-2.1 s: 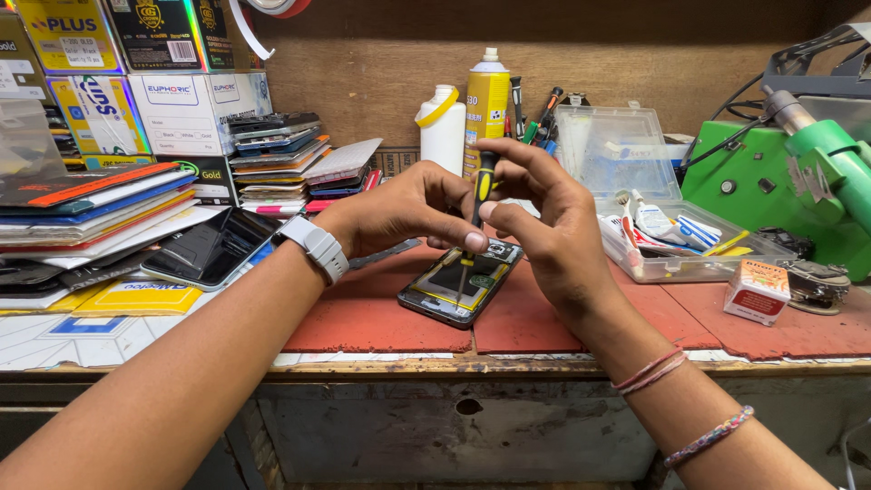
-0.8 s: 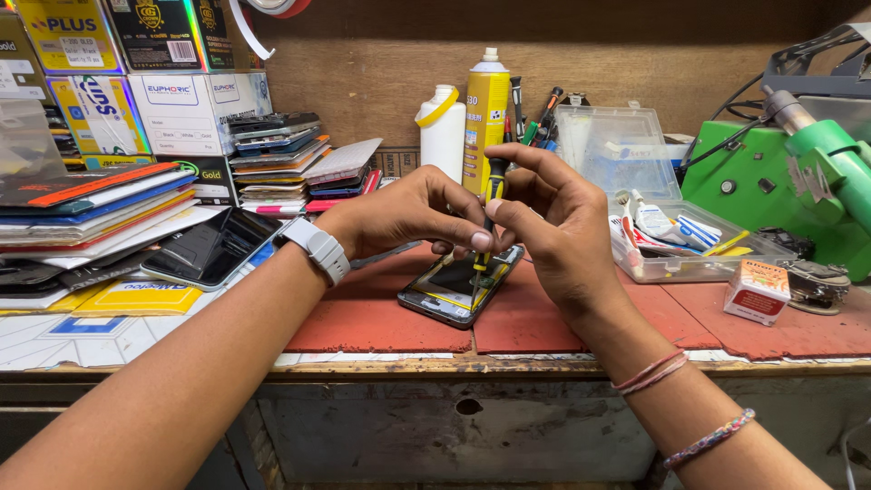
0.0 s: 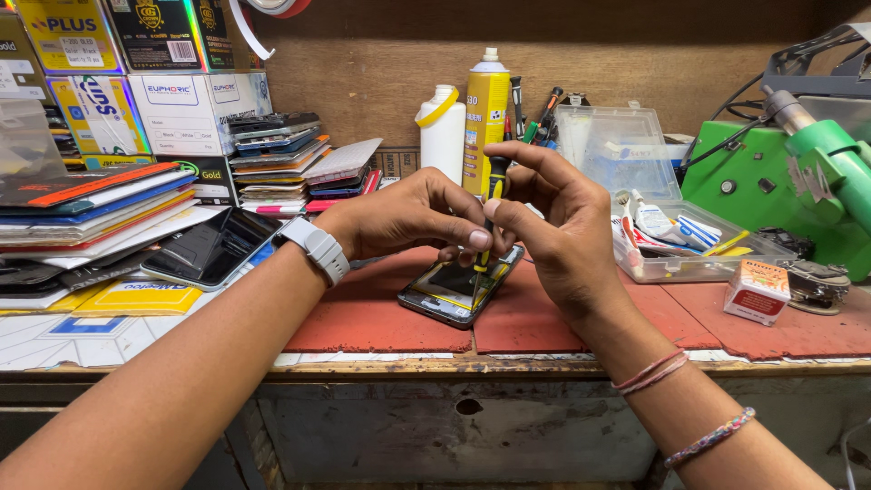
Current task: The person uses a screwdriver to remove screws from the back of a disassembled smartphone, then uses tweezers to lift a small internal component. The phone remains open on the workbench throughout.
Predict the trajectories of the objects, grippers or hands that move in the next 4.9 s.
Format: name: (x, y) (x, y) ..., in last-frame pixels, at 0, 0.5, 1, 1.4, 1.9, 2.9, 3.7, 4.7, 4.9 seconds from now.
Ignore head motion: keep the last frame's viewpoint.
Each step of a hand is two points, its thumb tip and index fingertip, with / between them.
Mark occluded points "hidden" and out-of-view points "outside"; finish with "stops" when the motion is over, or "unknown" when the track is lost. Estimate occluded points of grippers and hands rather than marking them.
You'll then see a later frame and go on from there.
left hand: (486, 242)/(494, 252) (484, 245)/(483, 248) (483, 252)/(491, 246) (486, 250)/(492, 245) (487, 255)/(498, 248) (469, 247)/(481, 243) (489, 248)/(487, 245) (486, 241)/(489, 242) (473, 244)/(483, 242)

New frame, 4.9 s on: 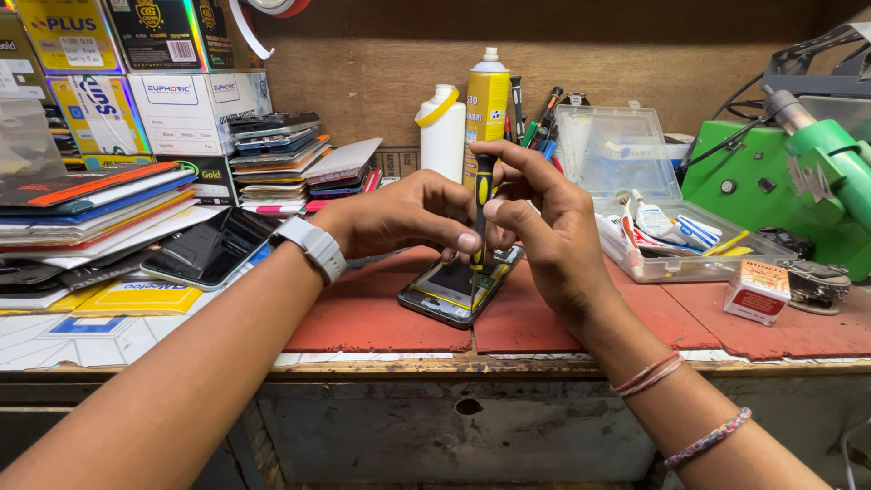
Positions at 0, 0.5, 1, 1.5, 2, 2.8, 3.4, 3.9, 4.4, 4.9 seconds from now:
black and yellow screwdriver: (480, 226) (476, 214) (436, 205) (445, 235) (447, 243) stops
metal tweezers: hidden hidden (601, 281) (595, 273) (566, 220) (522, 287) (537, 269) (521, 276) (517, 293) (520, 299)
left hand: (472, 244)/(482, 242) (470, 227)/(479, 231) (441, 219)/(430, 215) (447, 237)/(436, 229) (450, 222)/(436, 215) (459, 204)/(456, 197) (462, 203)/(457, 198) (463, 213)/(461, 208) (469, 226)/(469, 221) (471, 255)/(471, 245)
right hand: (497, 210)/(477, 152) (504, 203)/(495, 147) (582, 246)/(576, 238) (588, 255)/(578, 229) (541, 231)/(536, 215) (495, 305)/(475, 289) (503, 273)/(498, 249) (500, 284)/(499, 271) (497, 298)/(491, 295) (494, 312)/(488, 305)

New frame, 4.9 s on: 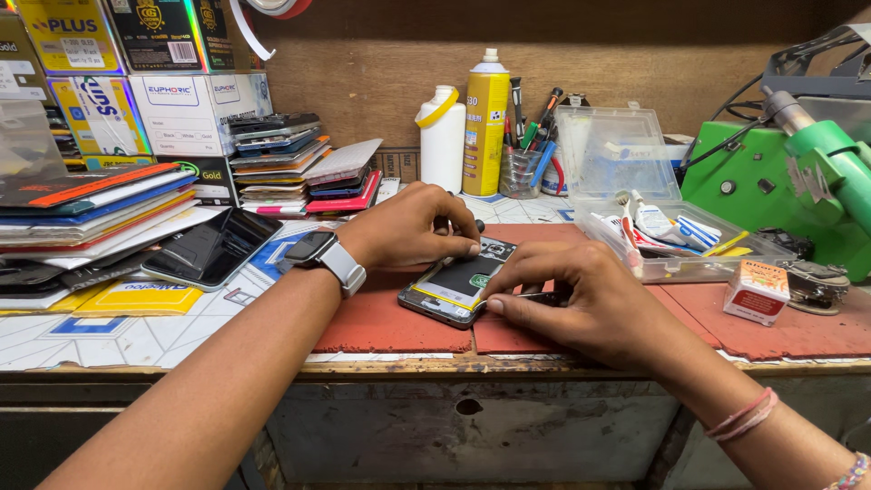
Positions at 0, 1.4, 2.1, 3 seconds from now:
metal tweezers: (524, 295) (542, 270) (540, 270) (526, 295)
left hand: (473, 252)/(473, 243) (476, 270)/(488, 268) (363, 240)/(367, 236) (407, 220)/(408, 214)
right hand: (498, 309)/(492, 302) (514, 275)/(506, 263) (514, 271)/(509, 264) (501, 310)/(492, 297)

